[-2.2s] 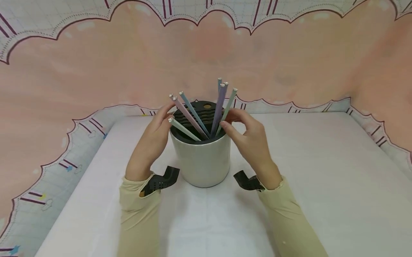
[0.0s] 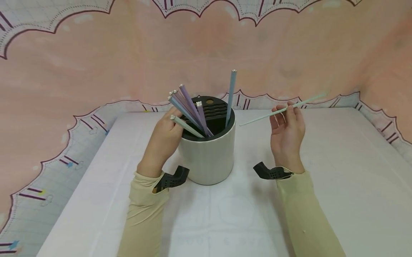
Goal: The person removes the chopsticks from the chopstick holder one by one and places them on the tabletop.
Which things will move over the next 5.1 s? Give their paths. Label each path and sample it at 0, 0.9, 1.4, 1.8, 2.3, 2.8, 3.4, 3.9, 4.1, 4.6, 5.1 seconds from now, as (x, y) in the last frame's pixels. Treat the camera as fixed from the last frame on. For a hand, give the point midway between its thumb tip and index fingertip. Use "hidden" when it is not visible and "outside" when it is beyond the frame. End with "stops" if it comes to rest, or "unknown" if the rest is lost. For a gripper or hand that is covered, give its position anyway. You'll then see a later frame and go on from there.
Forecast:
green chopstick: (283, 110) (268, 144) (266, 148) stops
purple chopstick: (203, 119) (203, 119) (203, 119) (203, 119) (203, 119) (203, 119) (203, 119) (252, 102) (285, 96) (288, 110) (275, 134)
right hand: (284, 105) (264, 136) (264, 138) (265, 133) (254, 108) (223, 120) (203, 135) (229, 115) (263, 102) (282, 107) (273, 129)

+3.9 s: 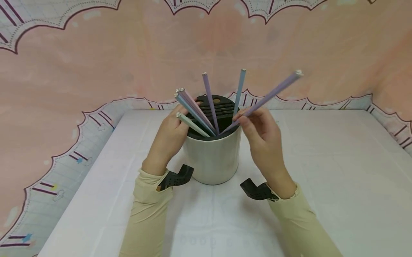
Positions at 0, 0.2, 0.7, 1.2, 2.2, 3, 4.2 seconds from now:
purple chopstick: (261, 103) (295, 99) (297, 112) (281, 135) (274, 144) (271, 149) (271, 149)
right hand: (236, 116) (272, 103) (291, 108) (280, 130) (265, 140) (263, 116) (222, 124)

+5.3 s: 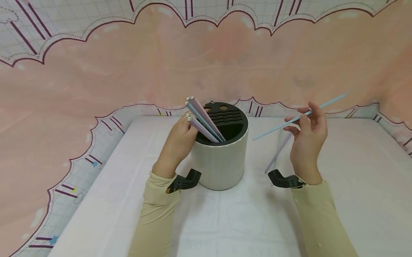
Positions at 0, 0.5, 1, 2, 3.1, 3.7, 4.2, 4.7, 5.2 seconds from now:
blue chopstick: (300, 116) (275, 147) (283, 153) stops
right hand: (301, 109) (271, 136) (277, 140) (274, 145) (275, 145) (274, 122) (255, 118) (238, 128) (220, 135)

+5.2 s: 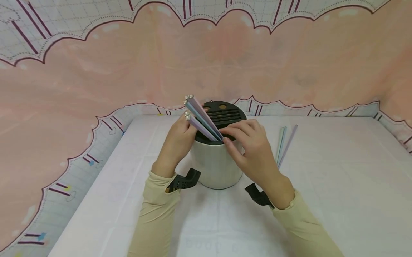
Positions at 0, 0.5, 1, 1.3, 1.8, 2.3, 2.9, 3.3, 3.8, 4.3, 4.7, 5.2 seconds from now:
purple chopstick: (202, 128) (202, 128) (214, 125) (240, 117) (253, 115) (249, 117) (246, 115) (242, 118) (256, 114) (307, 99) (318, 99) (284, 136)
right hand: (218, 136) (208, 141) (214, 137) (226, 128) (237, 122) (235, 125) (231, 123) (229, 126) (243, 120) (300, 100) (312, 97) (286, 124)

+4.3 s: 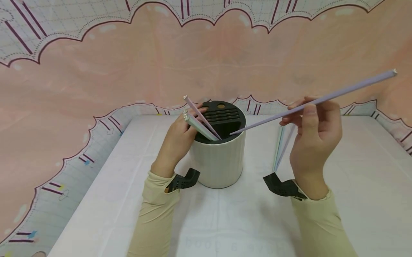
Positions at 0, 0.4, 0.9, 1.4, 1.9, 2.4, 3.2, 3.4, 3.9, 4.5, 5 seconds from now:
purple chopstick: (313, 103) (322, 102) (284, 138) (281, 153) stops
pink chopstick: (203, 118) (203, 118) (203, 118) (203, 118) (203, 118) (203, 118) (203, 118) (203, 118) (203, 118) (206, 126) (213, 126)
right hand: (301, 102) (313, 98) (285, 124) (282, 140) (278, 136) (256, 125) (240, 120) (236, 117) (213, 133) (206, 139) (210, 136)

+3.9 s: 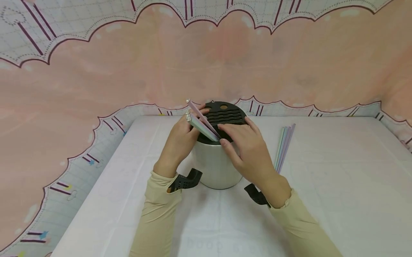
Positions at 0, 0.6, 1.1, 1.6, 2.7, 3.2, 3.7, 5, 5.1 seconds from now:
pink chopstick: (205, 120) (209, 126) (216, 127) (219, 127) (228, 118) (231, 117) (237, 115) (319, 104) (313, 106)
right hand: (215, 134) (209, 139) (213, 136) (213, 136) (223, 131) (223, 129) (224, 129) (313, 98) (310, 100)

